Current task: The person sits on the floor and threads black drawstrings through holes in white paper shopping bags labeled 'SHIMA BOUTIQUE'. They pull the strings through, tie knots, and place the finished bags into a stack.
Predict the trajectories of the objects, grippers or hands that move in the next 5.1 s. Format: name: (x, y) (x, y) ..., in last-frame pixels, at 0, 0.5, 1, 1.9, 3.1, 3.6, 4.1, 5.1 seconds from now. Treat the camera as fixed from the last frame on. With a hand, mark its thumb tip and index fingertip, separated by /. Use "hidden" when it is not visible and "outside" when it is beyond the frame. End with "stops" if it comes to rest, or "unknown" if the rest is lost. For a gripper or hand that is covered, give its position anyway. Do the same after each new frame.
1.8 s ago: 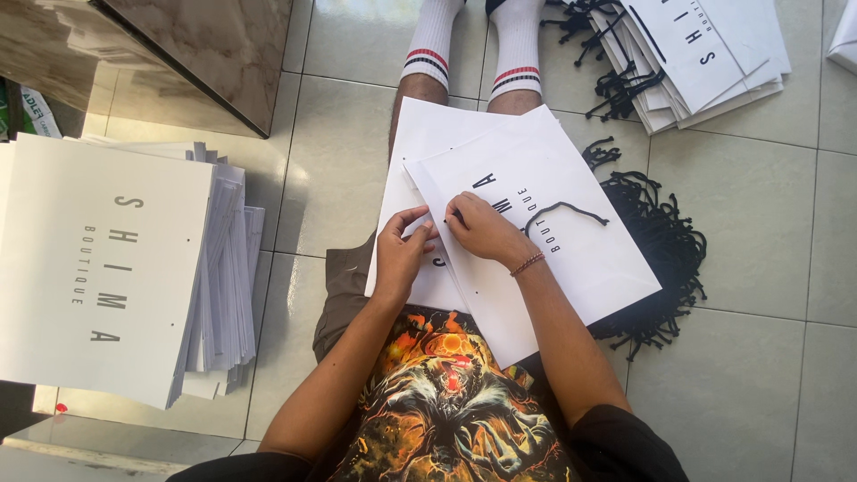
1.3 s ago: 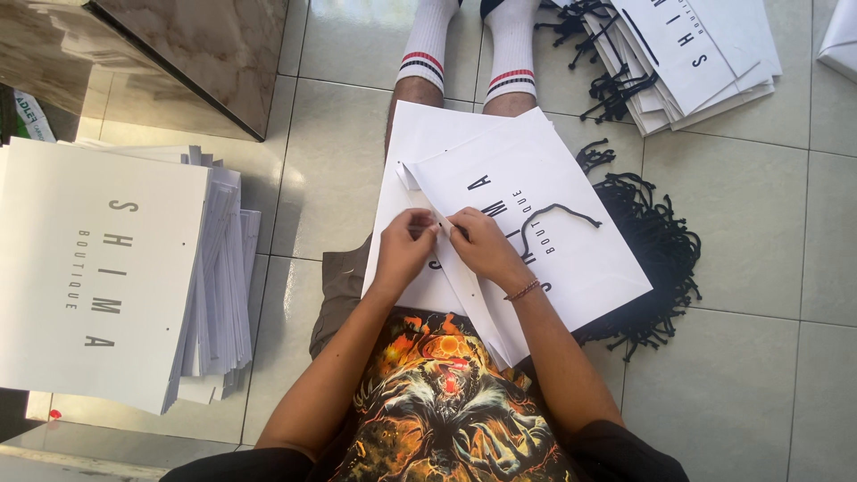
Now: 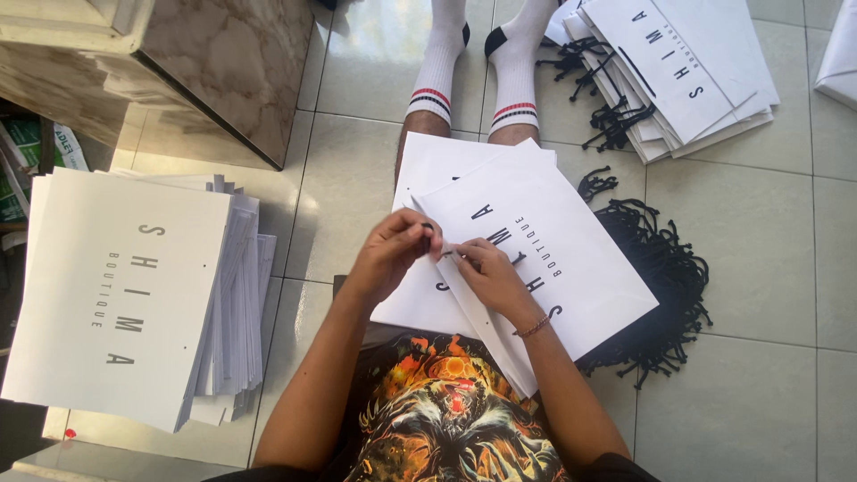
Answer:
white SHIMA BOUTIQUE paper bag: (534, 265) (525, 268) (525, 268) (525, 268) (530, 275) (507, 252) (519, 248) (519, 248)
black drawstring cord: (469, 257) (469, 273) (467, 254) (469, 253) (468, 255) (536, 236) (494, 235) (492, 238)
left hand: (421, 228)/(432, 229) (454, 256)/(458, 249) (468, 261)/(463, 260) (465, 258)/(465, 251) (465, 284)/(431, 240) (445, 248)/(406, 214) (478, 265)/(482, 250) (466, 276)/(456, 251)
right hand: (456, 258)/(452, 243) (483, 251)/(472, 247) (464, 260)/(466, 254) (474, 250)/(469, 248) (472, 259)/(469, 251) (610, 262)/(617, 242) (485, 277)/(481, 269) (468, 283)/(467, 271)

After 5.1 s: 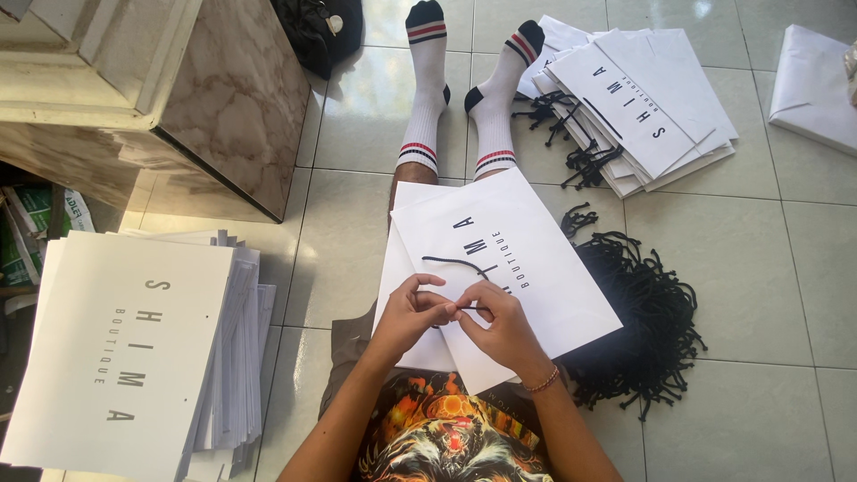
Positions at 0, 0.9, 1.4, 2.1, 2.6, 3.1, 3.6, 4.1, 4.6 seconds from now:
black drawstring cord: (478, 270) (486, 266) (487, 266) (484, 265) (484, 267) (433, 282) (449, 297) (447, 292) (446, 290)
left hand: (456, 308)/(446, 286) (440, 315)/(433, 304) (446, 318)/(440, 302) (453, 318)/(454, 319) (455, 324)/(453, 322) (411, 287)/(426, 289) (455, 292)/(450, 284) (460, 306)/(461, 305) (465, 315)/(466, 307)
right hand: (458, 314)/(456, 303) (457, 311)/(459, 313) (454, 315)/(454, 313) (459, 323)/(455, 319) (458, 322)/(454, 313) (444, 325)/(440, 297) (463, 314)/(451, 306) (457, 306)/(465, 306) (477, 301)/(473, 301)

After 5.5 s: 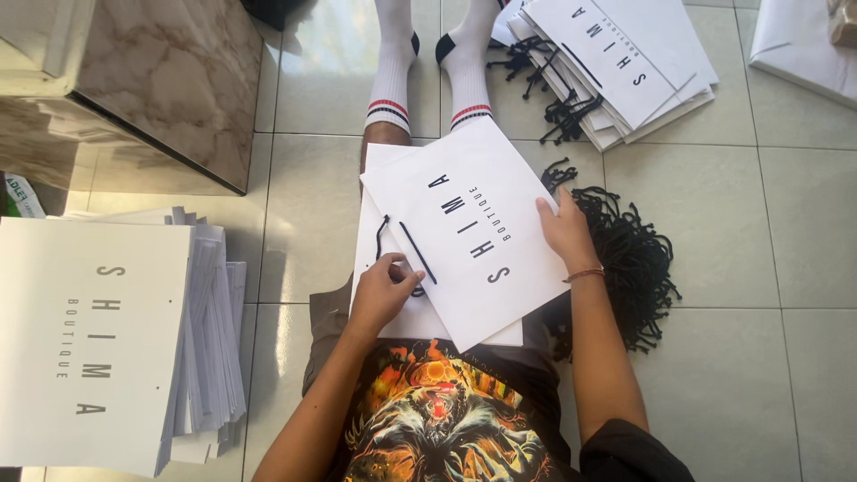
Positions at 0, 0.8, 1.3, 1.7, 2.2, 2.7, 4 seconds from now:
white SHIMA BOUTIQUE paper bag: (477, 233) (472, 249) (467, 248) (485, 251) (492, 265) stops
black drawstring cord: (414, 256) (356, 221) (357, 228) (366, 233) stops
black drawstring cord: hidden hidden hidden (582, 239) (497, 269) (488, 259) (506, 270)
left hand: (420, 273)/(401, 258) (382, 242)/(376, 245) (402, 255)/(391, 253) (432, 273)/(421, 271) (430, 265)/(431, 252) (425, 267)/(424, 260) (444, 279)/(443, 268)
right hand: (539, 199)/(560, 189) (550, 214)/(563, 192) (550, 283)/(548, 278) (585, 222)/(583, 208) (448, 280)/(438, 269) (471, 264)/(460, 260) (435, 280)/(424, 269)

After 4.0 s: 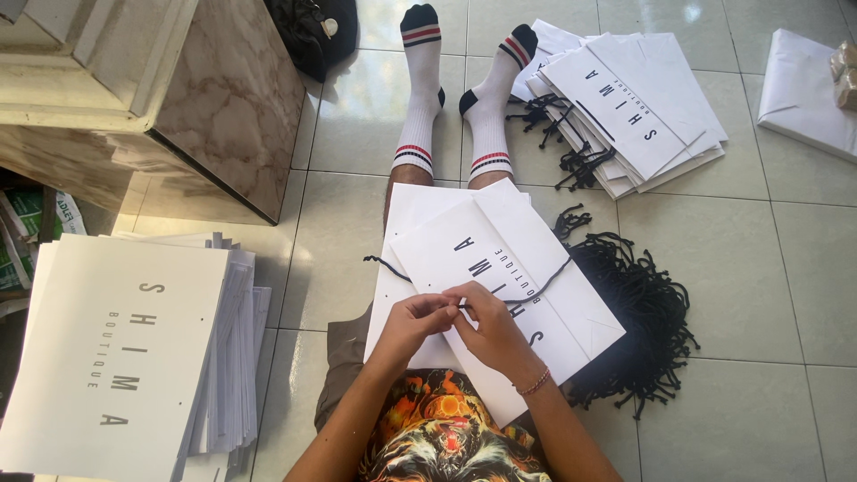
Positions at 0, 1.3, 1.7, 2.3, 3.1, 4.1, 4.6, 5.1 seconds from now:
white SHIMA BOUTIQUE paper bag: (508, 300) (504, 289) (502, 287) (502, 286) (500, 285) (489, 276) stops
black drawstring cord: (520, 304) (513, 283) (510, 283) (511, 284) (492, 288) (462, 277) (450, 287) (450, 284)
left hand: (460, 309)/(458, 299) (427, 295)/(419, 283) (422, 285)/(422, 281) (430, 288)/(429, 285) (425, 285)/(427, 283) (448, 289)/(445, 286) stops
right hand: (451, 310)/(441, 298) (436, 274)/(437, 278) (434, 284)/(433, 284) (440, 286)/(435, 286) (444, 284)/(438, 279) (451, 284)/(439, 272) (442, 291)/(445, 289) (456, 281)/(451, 283)

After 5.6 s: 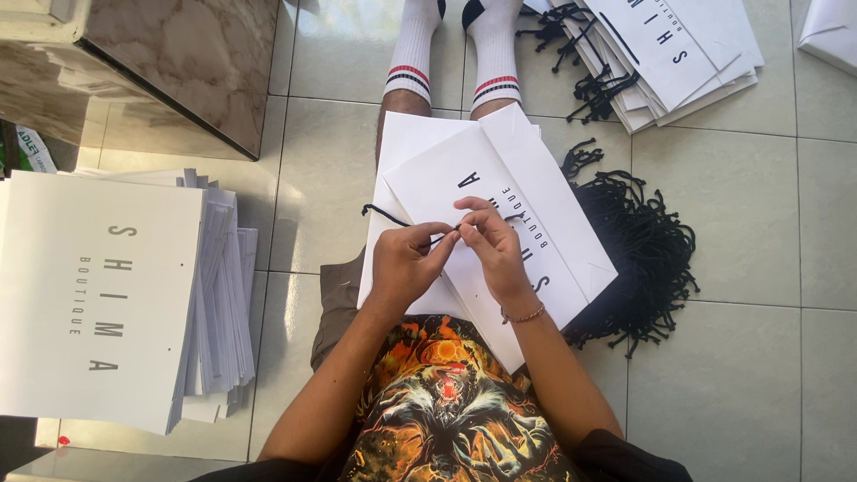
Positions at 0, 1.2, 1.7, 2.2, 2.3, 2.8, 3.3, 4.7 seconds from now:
white SHIMA BOUTIQUE paper bag: (502, 236) (502, 236) (502, 236) (502, 236) (502, 236) (503, 212) stops
black drawstring cord: (455, 230) (480, 206) (480, 204) (481, 211) (482, 211) (487, 206) (486, 209) (444, 238)
left hand: (452, 235)/(452, 229) (474, 262)/(467, 234) (464, 255)/(465, 247) (447, 265)/(429, 249) (449, 269)/(436, 258) (450, 269)/(444, 256) (453, 273)/(450, 262) (437, 245)/(454, 252)
right hand: (465, 223)/(456, 229) (470, 250)/(465, 244) (463, 264)/(459, 236) (455, 264)/(449, 262) (458, 265)/(453, 265) (460, 266)/(460, 263) (464, 273)/(458, 267) (460, 264)/(458, 245)

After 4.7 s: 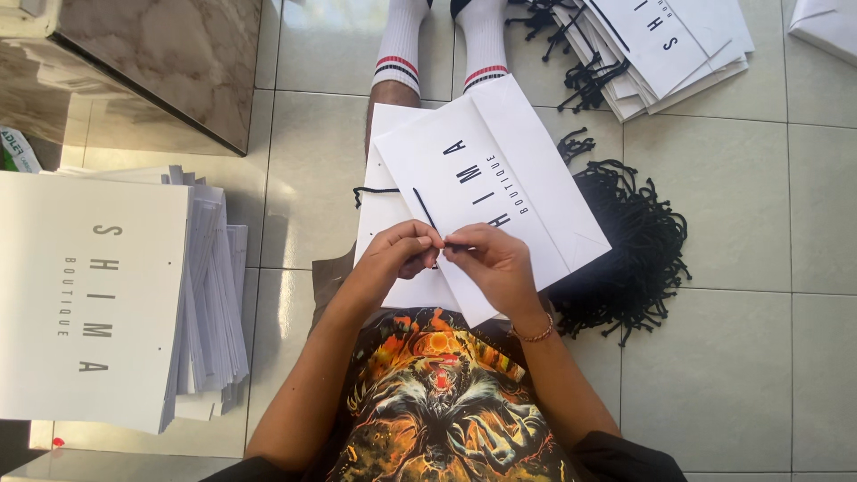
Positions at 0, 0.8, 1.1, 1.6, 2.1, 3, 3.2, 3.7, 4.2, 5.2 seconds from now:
white SHIMA BOUTIQUE paper bag: (491, 198) (491, 198) (491, 198) (491, 198) (491, 198) (480, 223) (481, 214) (483, 211) (470, 204) (649, 28)
black drawstring cord: (378, 190) (378, 190) (378, 190) (378, 190) (378, 190) (378, 190) (378, 190) (380, 201) (360, 197) (581, 107)
black drawstring cord: (434, 230) (435, 228) (436, 232) (438, 230) (436, 229) (391, 219) (363, 200) (378, 195) (403, 216) (581, 47)
left hand: (426, 238)/(444, 245) (448, 244)/(450, 241) (450, 253)/(448, 251) (450, 257)/(455, 250) (454, 253)/(454, 241) (398, 221)/(394, 216) (335, 196)/(333, 195) (434, 262)/(429, 253) (403, 240)/(410, 218) (409, 226)/(407, 217)
right hand: (451, 256)/(447, 237) (452, 249)/(443, 236) (444, 253)/(449, 248) (464, 244)/(456, 243) (470, 243)/(464, 245) (450, 277)/(431, 261) (467, 272)/(450, 266) (444, 277)/(445, 274) (433, 318)/(434, 319) (696, 157)/(688, 150)

